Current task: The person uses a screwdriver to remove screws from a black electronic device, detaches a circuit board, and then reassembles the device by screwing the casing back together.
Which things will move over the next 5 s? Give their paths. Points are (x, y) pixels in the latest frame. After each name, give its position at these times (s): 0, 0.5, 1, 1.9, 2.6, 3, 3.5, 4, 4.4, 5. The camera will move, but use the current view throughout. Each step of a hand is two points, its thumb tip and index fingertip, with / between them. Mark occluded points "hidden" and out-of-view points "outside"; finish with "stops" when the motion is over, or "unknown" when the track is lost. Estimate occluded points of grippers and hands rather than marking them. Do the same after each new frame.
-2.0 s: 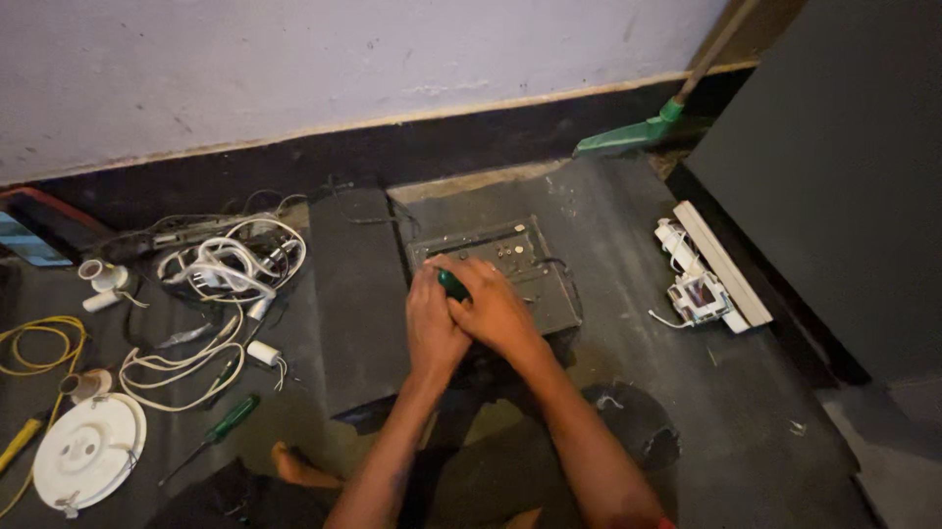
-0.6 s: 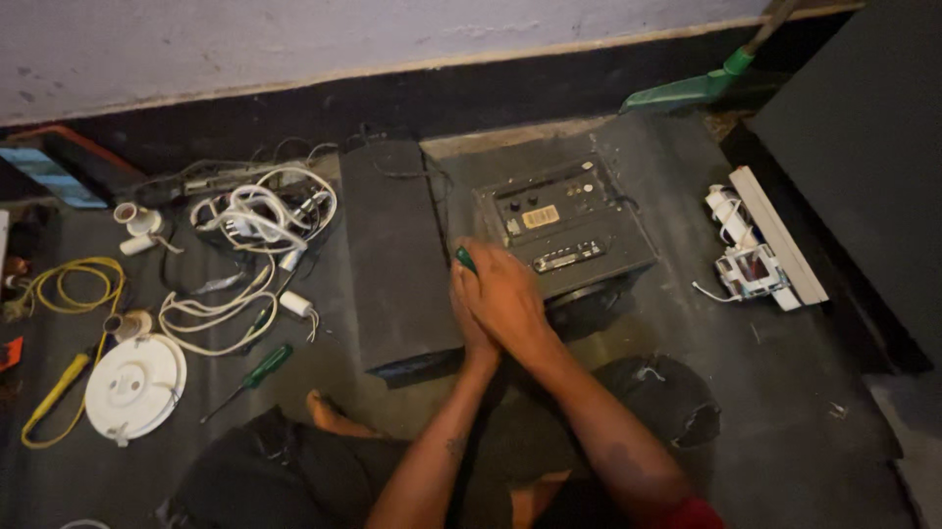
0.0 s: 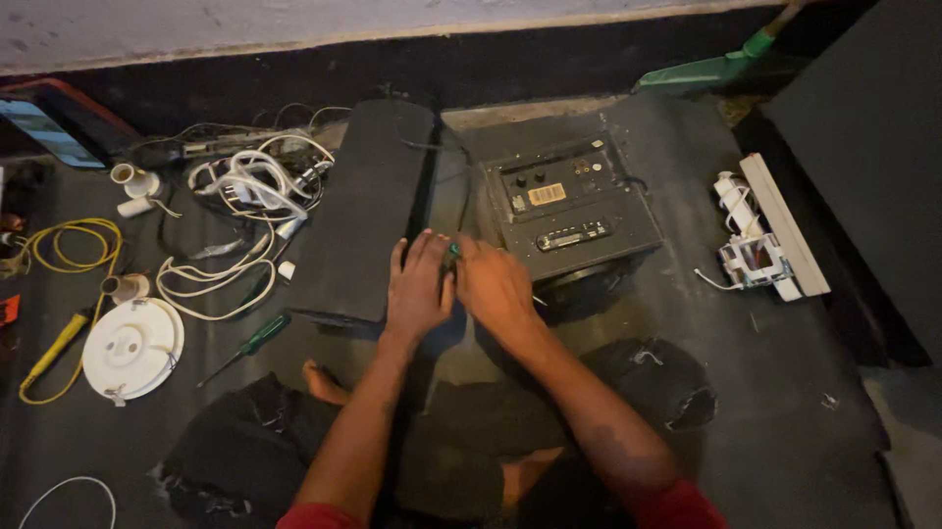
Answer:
green-handled screwdriver: (453, 251) (456, 282) (462, 293) (465, 286) (469, 253) (496, 223) (517, 227) (523, 241) (512, 240) (508, 241)
black electronic device with control panel: (568, 215) (568, 215) (568, 215) (568, 215) (568, 215) (568, 215) (578, 233) (576, 270) (560, 264) (560, 264)
left hand: (448, 274)/(446, 239) (445, 282)/(430, 256) (453, 291)/(443, 267) (452, 287)/(453, 271) (455, 233)/(455, 230) (477, 182)/(484, 173) (489, 190)/(487, 187) (484, 248)/(481, 247) (471, 263)/(467, 261) (479, 271)/(472, 259)
right hand: (461, 265)/(465, 247) (451, 284)/(467, 261) (455, 293)/(467, 283) (458, 284)/(469, 271) (458, 248)/(462, 224) (487, 226)/(495, 194) (509, 223)/(522, 213) (506, 245)/(508, 217) (497, 242)/(512, 193) (496, 242)/(502, 206)

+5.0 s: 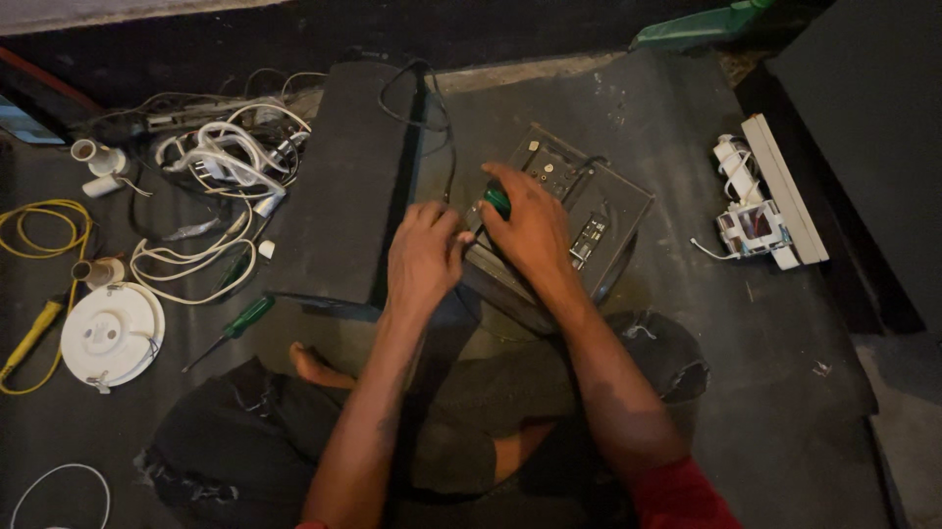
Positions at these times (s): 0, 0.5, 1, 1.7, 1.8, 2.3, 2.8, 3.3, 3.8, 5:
green-handled screwdriver: (496, 201) (484, 213) (483, 218) (477, 226) (480, 226) (476, 219) (472, 222) (484, 181) (485, 164) (480, 195)
left hand: (466, 235)/(457, 222) (458, 227)/(451, 223) (454, 216)/(457, 221) (454, 235)/(469, 204) (454, 238)/(468, 205) (455, 230)/(465, 211) (449, 231)/(464, 208) (452, 234)/(457, 227) (460, 231)/(464, 226) (459, 231)/(468, 222)
right hand: (483, 203)/(488, 162) (474, 217)/(473, 195) (470, 228)/(469, 213) (473, 236)/(464, 216) (476, 236)/(468, 216) (471, 231)/(468, 212) (467, 232)/(467, 211) (472, 192)/(471, 165) (491, 172)/(475, 137) (459, 206)/(434, 148)

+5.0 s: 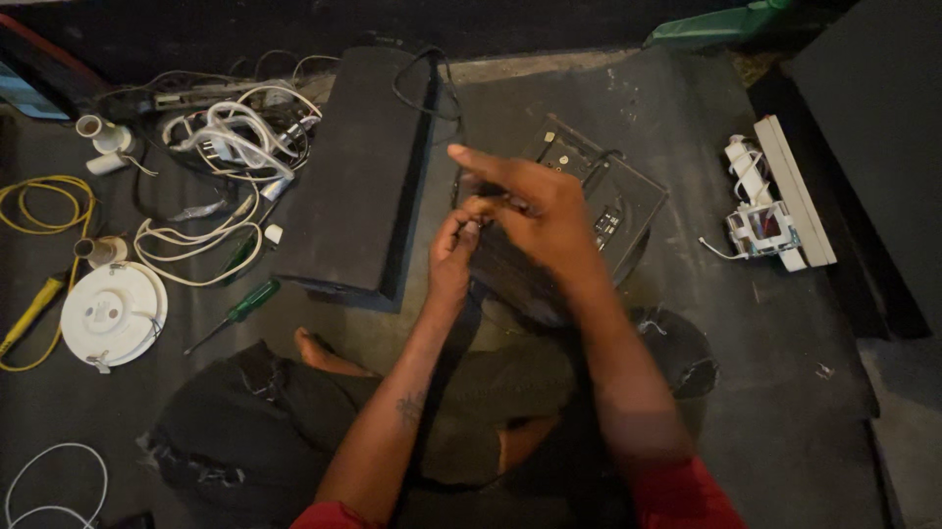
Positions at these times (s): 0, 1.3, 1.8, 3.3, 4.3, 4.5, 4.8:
right hand: (478, 198)/(456, 138) (466, 201)/(457, 136) (484, 186)/(492, 137) (466, 184)/(462, 125) (485, 183)/(484, 138) (496, 184)/(491, 148) (482, 183)/(486, 146)

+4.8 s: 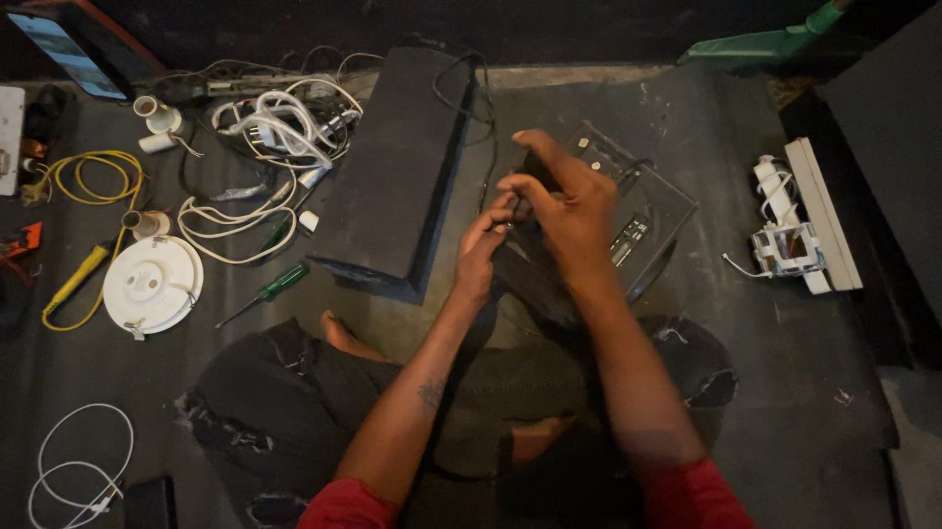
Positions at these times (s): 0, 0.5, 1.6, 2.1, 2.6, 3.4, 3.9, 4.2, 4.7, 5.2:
green-handled screwdriver: (533, 173) (528, 178) (527, 182) (531, 169) (524, 175) (575, 176) (533, 180) (527, 172) (536, 177) (503, 169)
left hand: (500, 229)/(516, 214) (503, 232)/(516, 214) (508, 227)/(517, 216) (505, 227)/(516, 205) (505, 222)/(515, 206) (510, 224)/(520, 214) (502, 231)/(518, 210) (498, 227)/(511, 208) (504, 228)/(512, 211) (477, 205)/(479, 151)
right hand: (516, 181)/(522, 145) (523, 184)/(512, 141) (507, 193)/(518, 133) (533, 179)/(520, 135) (513, 187)/(515, 126) (544, 171)/(574, 137) (542, 191)/(518, 147) (514, 180)/(522, 140) (511, 186)/(539, 132) (491, 186)/(512, 129)

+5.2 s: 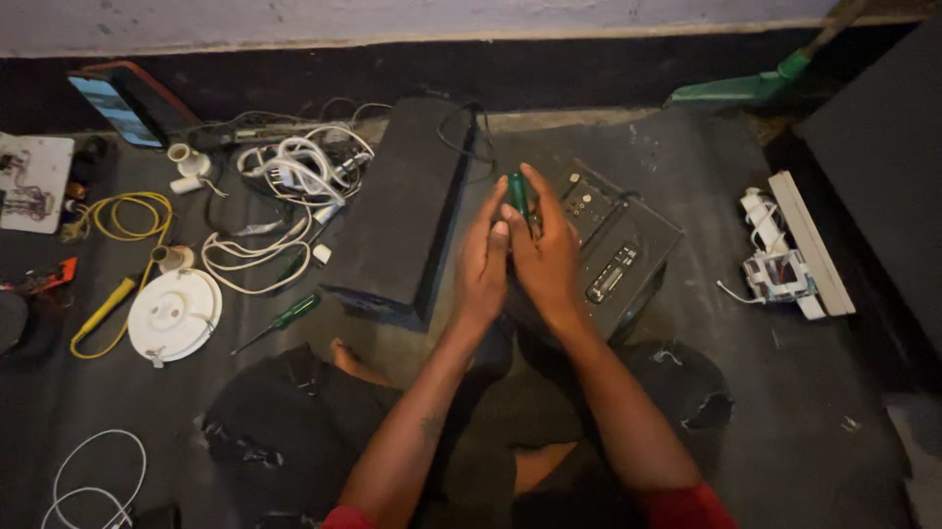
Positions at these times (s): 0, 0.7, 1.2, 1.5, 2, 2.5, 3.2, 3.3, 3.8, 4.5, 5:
green-handled screwdriver: (520, 194) (417, 170) (373, 176) (376, 178) (381, 184) (413, 183) (359, 172) (362, 184) (386, 214) (374, 212) (377, 219)
long black speaker box: (402, 210) (402, 210) (402, 210) (402, 210) (405, 122) (414, 121) (449, 153) stops
left hand: (499, 220)/(500, 179) (395, 196)/(398, 167) (368, 191)/(361, 172) (371, 193)/(360, 178) (379, 203)/(363, 186) (421, 203)/(397, 192) (387, 197)/(376, 193) (387, 198)/(374, 199) (402, 221)/(396, 222) (370, 188)/(357, 183) (393, 212)/(366, 206)
right hand: (509, 207)/(528, 163) (410, 184)/(419, 147) (380, 189)/(371, 166) (380, 189)/(372, 174) (389, 201)/(380, 176) (419, 194)/(413, 174) (371, 186)/(366, 178) (368, 189)/(365, 185) (388, 211)/(403, 204) (390, 213)/(387, 205) (389, 215)/(384, 212)

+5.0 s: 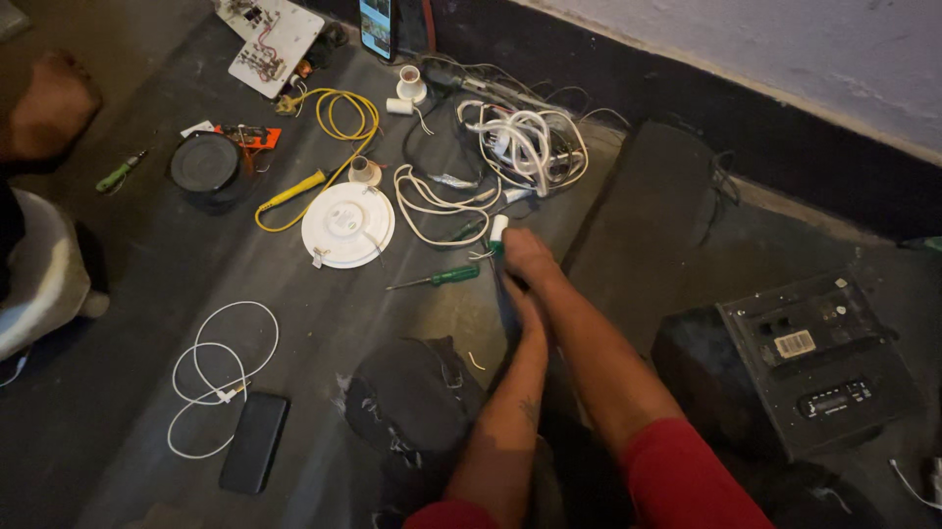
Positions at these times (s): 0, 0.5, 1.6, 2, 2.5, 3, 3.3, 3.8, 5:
green-handled screwdriver: (497, 248) (534, 206) (795, 278) (805, 282) (755, 269) (749, 273) (750, 275) (743, 271) (828, 254)
black electronic device with control panel: (789, 370) (789, 370) (783, 363) (759, 351) stops
left hand: (529, 257)/(502, 241) (543, 270)/(511, 219) (703, 291)/(722, 259) (716, 268)/(742, 250) (704, 271)/(732, 254) (704, 272)/(728, 253) (700, 272)/(720, 253) (706, 274)/(723, 256) (723, 278)/(732, 268)
right hand: (511, 249)/(507, 243) (512, 214)/(510, 206) (756, 255)/(756, 245) (774, 263)/(769, 253) (748, 278)/(751, 265) (740, 285)/(745, 271) (736, 287)/(745, 276) (731, 280)/(745, 273) (836, 248)/(890, 217)

